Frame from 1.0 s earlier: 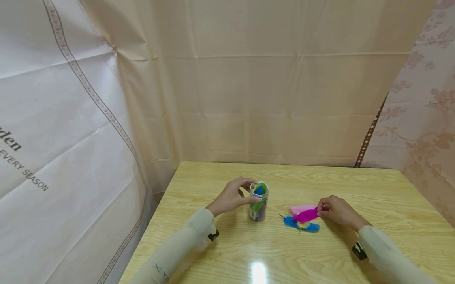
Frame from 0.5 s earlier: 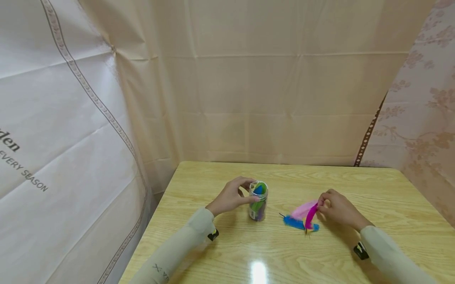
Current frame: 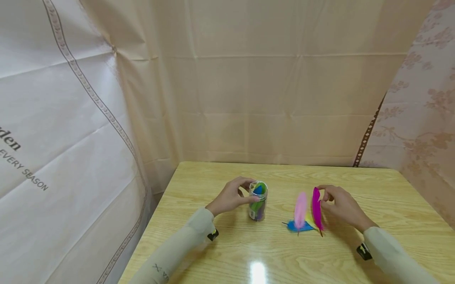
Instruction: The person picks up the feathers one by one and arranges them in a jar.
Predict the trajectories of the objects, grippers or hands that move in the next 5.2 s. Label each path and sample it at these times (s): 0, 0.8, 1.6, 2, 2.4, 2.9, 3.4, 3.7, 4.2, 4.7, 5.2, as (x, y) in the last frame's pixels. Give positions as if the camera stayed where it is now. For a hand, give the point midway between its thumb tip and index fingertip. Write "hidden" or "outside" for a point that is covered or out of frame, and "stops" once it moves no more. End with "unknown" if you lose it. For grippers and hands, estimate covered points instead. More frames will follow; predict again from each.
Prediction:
magenta feather: (316, 209) (314, 215) (315, 218) (311, 213) (311, 212) (309, 210) (307, 202) (305, 200) (302, 194) (301, 190) (301, 187)
right hand: (324, 202) (317, 201) (323, 208) (325, 207) (326, 206) (327, 202) (325, 197) (324, 195) (323, 190) (322, 187) (322, 184)

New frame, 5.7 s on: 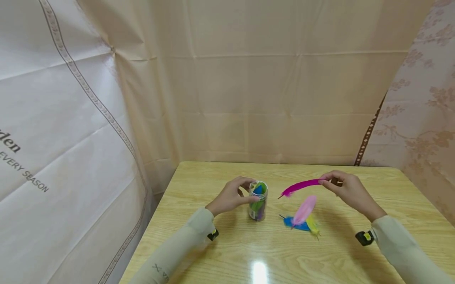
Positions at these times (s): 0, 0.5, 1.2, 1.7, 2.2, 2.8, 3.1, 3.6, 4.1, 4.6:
magenta feather: (300, 185) (297, 181) (294, 177) (292, 172) (287, 170) (284, 169) (282, 170) (275, 172) (271, 175) (270, 176)
right hand: (321, 182) (318, 178) (316, 173) (315, 169) (310, 167) (305, 166) (302, 167) (294, 168) (288, 171) (284, 172)

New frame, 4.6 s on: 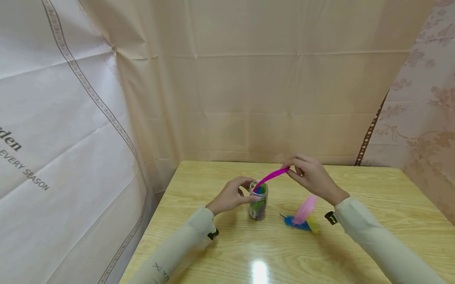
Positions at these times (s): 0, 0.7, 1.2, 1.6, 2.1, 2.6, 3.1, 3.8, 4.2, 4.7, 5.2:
magenta feather: (270, 176) (263, 185) (257, 190) stops
right hand: (285, 171) (269, 181) (257, 188) (256, 190) (267, 181) (281, 184) (291, 190) (300, 193) (305, 195) (308, 197) (310, 198)

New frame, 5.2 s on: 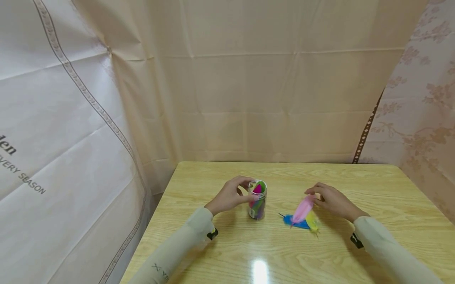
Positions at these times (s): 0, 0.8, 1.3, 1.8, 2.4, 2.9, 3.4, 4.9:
light pink feather: (303, 209) (303, 208) (303, 209) (303, 207) (301, 205) (299, 201) (297, 195) (297, 185)
right hand: (309, 197) (308, 197) (310, 199) (315, 200) (315, 200) (316, 198) (317, 193) (318, 183)

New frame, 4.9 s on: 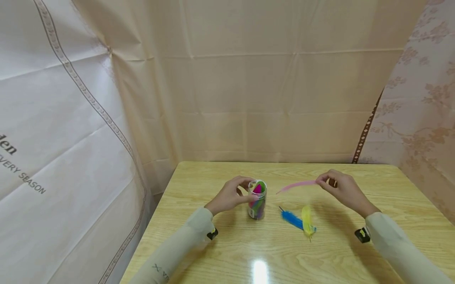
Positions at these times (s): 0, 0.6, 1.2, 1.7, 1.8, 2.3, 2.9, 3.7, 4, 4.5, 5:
light pink feather: (296, 185) (296, 179) (294, 175) (290, 173) (289, 173) (285, 173) (281, 173) (275, 173) (273, 176) (266, 181) (259, 188)
right hand: (318, 183) (319, 178) (316, 175) (311, 173) (310, 173) (304, 172) (301, 170) (293, 170) (289, 172) (280, 177) (269, 183)

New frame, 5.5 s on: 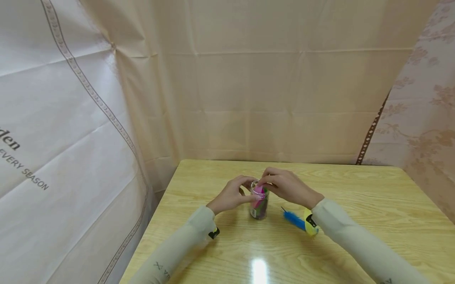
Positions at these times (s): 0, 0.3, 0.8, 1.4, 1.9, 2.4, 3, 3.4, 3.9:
right hand: (261, 187) (259, 190) (266, 181) (288, 189) (296, 196) (302, 204) (307, 209) (310, 209) (314, 212)

